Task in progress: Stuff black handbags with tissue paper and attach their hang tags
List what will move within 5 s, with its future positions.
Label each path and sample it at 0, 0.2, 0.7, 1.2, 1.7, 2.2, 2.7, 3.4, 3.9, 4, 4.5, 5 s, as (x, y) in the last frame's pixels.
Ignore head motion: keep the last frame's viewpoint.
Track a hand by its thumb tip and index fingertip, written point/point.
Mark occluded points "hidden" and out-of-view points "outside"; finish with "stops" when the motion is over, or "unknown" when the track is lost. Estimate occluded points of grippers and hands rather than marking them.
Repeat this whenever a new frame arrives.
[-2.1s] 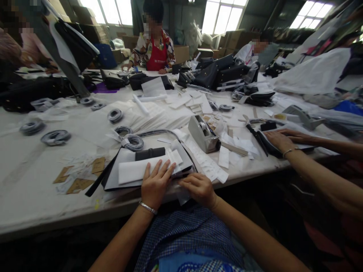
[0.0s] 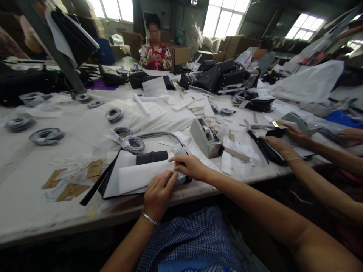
right hand: (176, 168)/(169, 162) (175, 167)/(168, 163) (214, 131)/(212, 131) (211, 126)/(211, 129) (225, 151)/(224, 155) (227, 151)/(226, 153) (225, 150)/(226, 154) (230, 157)/(229, 156) (202, 194)/(199, 193) (195, 197)/(196, 194) (178, 176)/(180, 172) (176, 173)/(176, 169)

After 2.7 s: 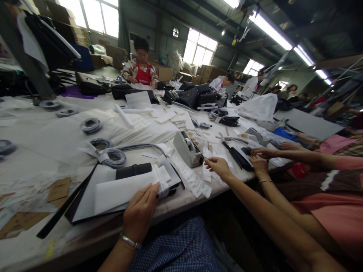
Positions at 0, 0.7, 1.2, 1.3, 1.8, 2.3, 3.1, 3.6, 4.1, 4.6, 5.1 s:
black handbag with white foam padding: (128, 188) (128, 188) (128, 188) (128, 188) (128, 188) (128, 188) (128, 188) (128, 188) (128, 188) (139, 177) (142, 175)
translucent white tissue strip: (162, 180) (161, 179) (161, 180) (161, 180) (161, 184) (162, 184) (162, 180) (162, 180) (162, 180) (168, 169) (168, 170)
left hand: (156, 195)/(159, 184) (154, 196)/(159, 185) (155, 195)/(159, 184) (156, 195)/(159, 184) (155, 194)/(158, 184) (156, 195)/(161, 186) (155, 195)/(162, 190) (156, 195)/(162, 190) (157, 195)/(162, 190) (126, 204)/(145, 185) (124, 203)/(136, 187)
right hand: (204, 160)/(205, 163) (209, 166)/(208, 165) (185, 202)/(183, 203) (179, 206)/(180, 203) (162, 188)/(163, 184) (160, 185)/(160, 182) (155, 176)/(155, 168) (152, 178)/(149, 162) (158, 182)/(154, 169) (175, 180)/(167, 173) (160, 196)/(163, 189)

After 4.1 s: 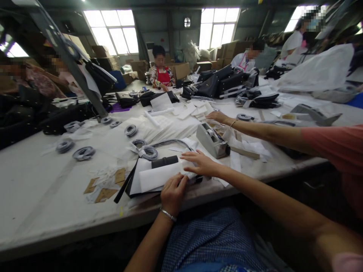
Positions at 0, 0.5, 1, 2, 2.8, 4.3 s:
black handbag with white foam padding: (164, 174) (168, 167) (171, 166) (164, 160) (167, 159) (160, 176)
translucent white tissue strip: (188, 170) (192, 159) (192, 160) (175, 148) (180, 145) hidden
translucent white tissue strip: hidden hidden hidden (205, 156) hidden (151, 153)
left hand: (185, 182)/(188, 178) (161, 187)/(173, 173) (160, 187)/(167, 175) (158, 182)/(150, 170) (161, 180)/(156, 168) (169, 194)/(178, 183)
right hand: (184, 172)/(180, 160) (201, 169)/(191, 164) (188, 182)/(190, 177) (208, 166)/(206, 167) (161, 186)/(160, 171) (152, 159)/(158, 158)

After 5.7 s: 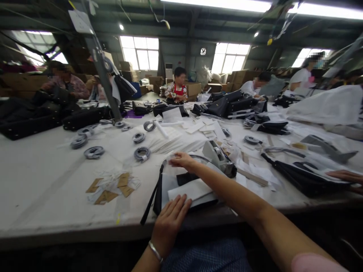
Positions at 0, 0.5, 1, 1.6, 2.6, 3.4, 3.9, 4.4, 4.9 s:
translucent white tissue strip: (169, 161) (175, 188) (178, 191) (181, 198) (181, 199) (183, 207) (183, 201) (182, 206) (188, 235)
left hand: (181, 214)/(191, 201) (183, 212)/(189, 200) (181, 210)/(183, 200) (177, 212)/(182, 201) (177, 215)/(186, 205) stops
right hand: (168, 160)/(170, 160) (177, 190)/(171, 191) (190, 200)/(179, 202) (192, 217)/(183, 218) (182, 196)/(176, 193) (192, 217)/(187, 219) (193, 218)/(189, 218) (197, 231)/(186, 230) (191, 235)/(186, 235)

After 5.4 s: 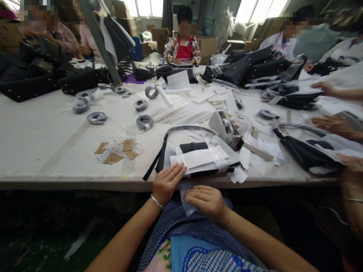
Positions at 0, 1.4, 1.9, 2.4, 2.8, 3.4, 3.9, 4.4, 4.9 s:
translucent white tissue strip: (188, 198) (184, 164) (182, 163) (182, 162) (182, 161) (182, 163) (180, 162) stops
left hand: (178, 176)/(187, 168) (177, 176)/(183, 167) (176, 176)/(183, 165) (175, 175)/(183, 166) (176, 175)/(183, 166) (177, 175)/(183, 166) (173, 174)/(180, 165) (176, 175)/(182, 169) (177, 173)/(183, 170)
right hand: (192, 201)/(184, 201) (179, 159)/(181, 157) (234, 124)/(233, 128) unknown

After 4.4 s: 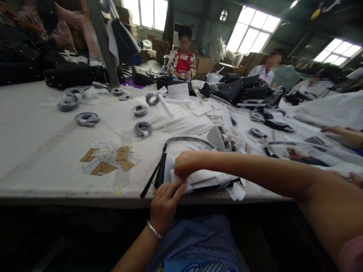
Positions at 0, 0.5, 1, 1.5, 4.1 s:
black handbag with white foam padding: (196, 172) (196, 172) (196, 172) (196, 172) (175, 165)
translucent white tissue strip: (222, 178) (222, 178) (222, 178) hidden (208, 141)
translucent white tissue strip: (183, 181) (182, 180) (182, 178) (182, 178) (166, 174)
coiled strap in plastic wrap: (143, 128) (143, 128) (143, 128) (143, 128) (140, 137)
left hand: (178, 192)/(186, 185) (181, 190)/(186, 187) (181, 191)/(186, 187) (178, 193)/(188, 188) (165, 123)/(161, 126)
right hand: (185, 181)/(183, 178) (182, 181)/(181, 175) (178, 168)/(177, 160) (175, 171)/(173, 157) (193, 163)/(180, 146)

